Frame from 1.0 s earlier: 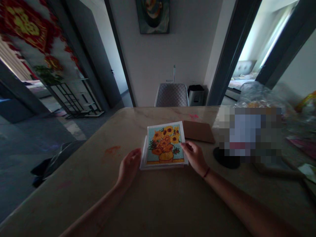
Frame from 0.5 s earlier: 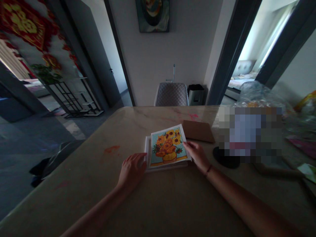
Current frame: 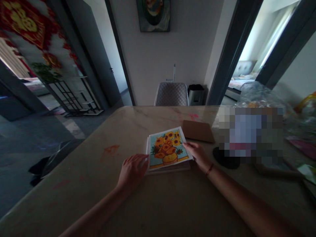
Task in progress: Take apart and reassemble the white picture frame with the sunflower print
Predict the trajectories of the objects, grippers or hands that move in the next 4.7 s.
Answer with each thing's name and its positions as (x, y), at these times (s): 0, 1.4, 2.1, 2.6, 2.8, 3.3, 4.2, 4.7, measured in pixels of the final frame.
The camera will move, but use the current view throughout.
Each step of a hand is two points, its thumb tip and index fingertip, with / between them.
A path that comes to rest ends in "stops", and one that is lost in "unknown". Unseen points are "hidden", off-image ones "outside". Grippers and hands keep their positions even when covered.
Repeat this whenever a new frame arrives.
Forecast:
left hand: (147, 161)/(149, 157) (149, 162)/(149, 158) (146, 162)/(149, 158) (146, 160)/(149, 155) (145, 160)/(148, 153) (146, 160)/(148, 153) (146, 160)/(148, 155) (142, 155)/(147, 155)
right hand: (182, 144)/(181, 147) (180, 151)/(180, 148) (182, 156)/(178, 147) (185, 155)/(180, 143) (184, 155)/(180, 143) (180, 154)/(179, 144) (182, 151)/(181, 151) (184, 150)/(183, 148)

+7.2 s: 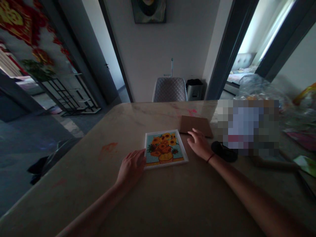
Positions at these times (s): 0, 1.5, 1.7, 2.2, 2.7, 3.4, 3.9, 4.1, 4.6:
brown backing board with stand: (196, 126) (195, 131) (197, 133) (202, 129) (185, 115) (161, 141) (158, 156) (159, 159) (168, 146)
left hand: (144, 157)/(146, 151) (144, 157)/(146, 151) (144, 157)/(146, 152) (144, 157)/(147, 152) (143, 157)/(146, 152) (138, 151)/(139, 157) (136, 150)/(139, 158) (136, 150)/(141, 156) (145, 158)/(145, 150)
right hand: (188, 139)/(188, 133) (195, 130)/(193, 127) (191, 131)/(191, 129) (196, 133)/(197, 134) (202, 123)/(198, 122) (186, 137)/(185, 128) (172, 157)/(167, 141) (173, 157)/(167, 145) (176, 147)/(173, 143)

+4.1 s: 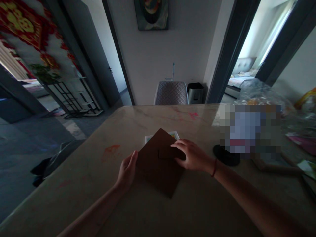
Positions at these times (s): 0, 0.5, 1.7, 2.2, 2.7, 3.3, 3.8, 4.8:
white picture frame: (165, 151) (166, 151) (170, 152) stops
brown backing board with stand: (161, 161) (170, 148) (169, 151) (169, 151) (171, 152) stops
left hand: (139, 152)/(144, 158) (147, 160)/(148, 152) (161, 174)/(154, 154) (161, 174)/(155, 151) (160, 172)/(155, 153) (160, 172)/(155, 153) (160, 172)/(155, 154) (158, 172)/(168, 165)
right hand: (176, 159)/(170, 148) (178, 150)/(176, 145) (178, 151)/(176, 150) (176, 153)/(175, 150) (178, 153)/(178, 152) (179, 151)/(178, 151) stops

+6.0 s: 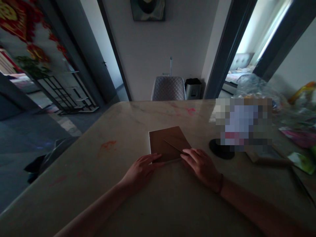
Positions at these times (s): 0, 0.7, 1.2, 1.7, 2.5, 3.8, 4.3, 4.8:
white picture frame: (168, 145) (168, 145) (168, 144) (170, 148) (166, 153) (168, 146) stops
brown backing board with stand: (168, 144) (168, 144) (168, 144) (170, 148) (166, 153) (168, 146) stops
left hand: (154, 168)/(165, 164) (155, 168)/(164, 164) (156, 167)/(165, 162) (154, 166)/(159, 162) (147, 157)/(150, 154) (155, 166)/(158, 155) (159, 174)/(166, 163) (158, 172)/(164, 162)
right hand: (186, 161)/(180, 156) (188, 158)/(183, 147) (189, 158)/(183, 149) (185, 162)/(185, 159) (188, 157)/(184, 149) (186, 169)/(180, 161) (184, 173)/(176, 164) (185, 167)/(177, 159)

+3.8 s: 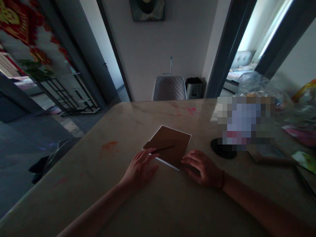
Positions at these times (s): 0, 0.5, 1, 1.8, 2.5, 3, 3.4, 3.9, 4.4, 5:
white picture frame: (169, 146) (169, 146) (169, 146) (168, 143) (167, 141) (167, 141) (166, 138) (162, 143) (167, 143) (167, 136)
brown backing board with stand: (169, 146) (169, 146) (169, 146) (168, 143) (167, 141) (167, 141) (166, 138) (162, 140) hidden hidden
left hand: (156, 166)/(159, 155) (160, 174)/(167, 163) (159, 172)/(166, 162) (148, 159)/(150, 149) (140, 155)/(142, 140) (146, 154)/(147, 155) (150, 157)/(146, 148) (137, 155)/(135, 140) (146, 156)/(147, 150) (149, 154)/(149, 152)
right hand: (187, 169)/(181, 161) (185, 173)/(177, 164) (187, 167)/(179, 159) (195, 155)/(188, 147) (201, 153)/(191, 136) (192, 153)/(189, 150) (192, 156)/(187, 145) (187, 159)/(191, 139) (195, 151)/(190, 145) (187, 151)/(188, 154)

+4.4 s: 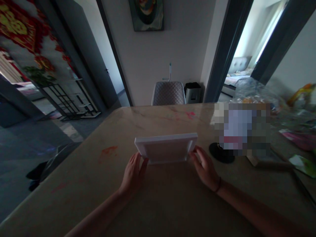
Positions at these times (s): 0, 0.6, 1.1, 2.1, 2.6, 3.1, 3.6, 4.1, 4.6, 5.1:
white picture frame: (166, 148) (166, 141) (167, 143) (167, 146) (167, 146) (167, 146) (167, 140) (167, 139) (168, 139) (164, 144)
left hand: (145, 161)/(146, 155) (148, 159)/(148, 156) (151, 161)/(151, 156) (142, 160)/(137, 175) (146, 160)/(144, 164) (149, 160)/(151, 156) (148, 159)/(148, 151) (148, 159)/(148, 152) (148, 162)/(145, 148) (149, 172)/(162, 164)
right hand: (193, 156)/(189, 150) (186, 156)/(187, 159) (187, 156)/(185, 149) (198, 148)/(204, 170) (196, 150)/(194, 160) (187, 155)/(185, 152) (188, 155)/(187, 147) (187, 157)/(187, 151) (187, 160)/(187, 154) (185, 167)/(184, 161)

